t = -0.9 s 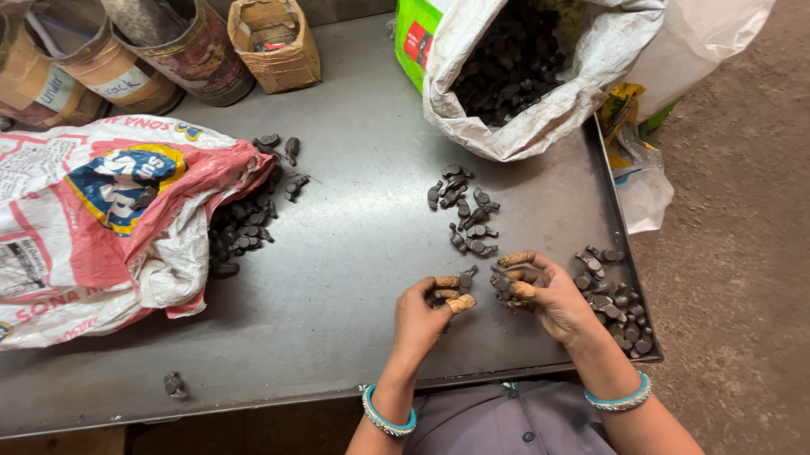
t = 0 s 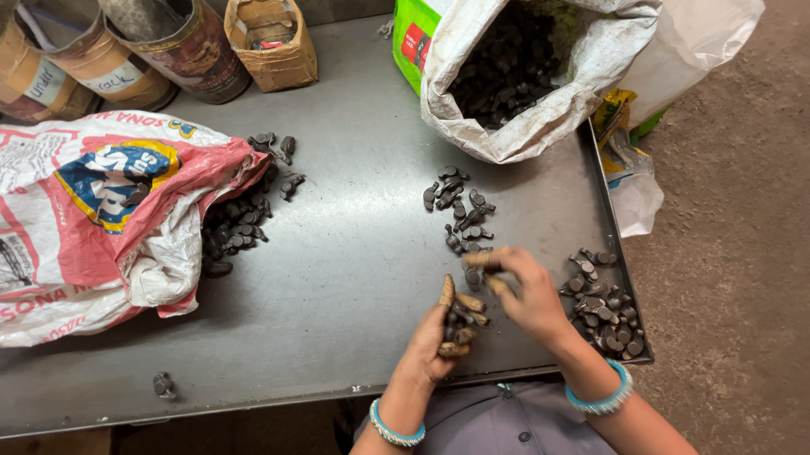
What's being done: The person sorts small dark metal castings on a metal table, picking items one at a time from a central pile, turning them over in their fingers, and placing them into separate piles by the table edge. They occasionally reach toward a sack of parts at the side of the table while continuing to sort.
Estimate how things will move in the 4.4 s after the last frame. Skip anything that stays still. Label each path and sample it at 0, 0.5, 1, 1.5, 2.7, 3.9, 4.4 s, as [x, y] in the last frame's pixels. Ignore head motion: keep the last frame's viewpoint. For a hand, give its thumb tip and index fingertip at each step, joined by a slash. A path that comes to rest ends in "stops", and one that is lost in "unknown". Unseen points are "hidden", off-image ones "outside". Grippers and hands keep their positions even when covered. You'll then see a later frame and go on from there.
handful of dark metal castings: [456, 324] [433, 310] [438, 309] [445, 316] [434, 297] [449, 326] [456, 333]
handful of dark metal castings: [495, 264] [494, 252] [513, 286] [526, 291] hidden [494, 308] [500, 303]
left hand: [447, 290]/[467, 304] [421, 275]/[443, 289] [427, 280]/[440, 289] [446, 280]/[457, 293] [450, 274]/[449, 275] [471, 310]/[466, 308] [468, 297]/[474, 308]
right hand: [489, 288]/[477, 259] [471, 259]/[486, 233] [527, 281]/[501, 266] [544, 294]/[523, 273] [493, 312]/[491, 283] [503, 301]/[492, 290] [509, 288]/[496, 287]

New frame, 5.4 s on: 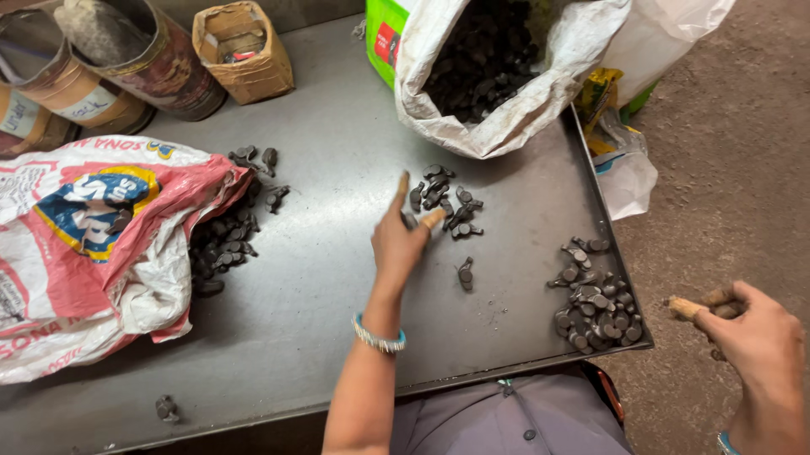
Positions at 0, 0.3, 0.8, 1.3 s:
small cluster of dark metal castings: [447, 202] [451, 200] [451, 208] [459, 240]
left hand: [444, 216]/[404, 177] [457, 200]/[432, 154] [451, 210]/[436, 180] [467, 289]/[443, 265]
right hand: [701, 314]/[713, 308] [672, 291]/[696, 292] [473, 239]/[458, 230] [517, 281]/[517, 256]

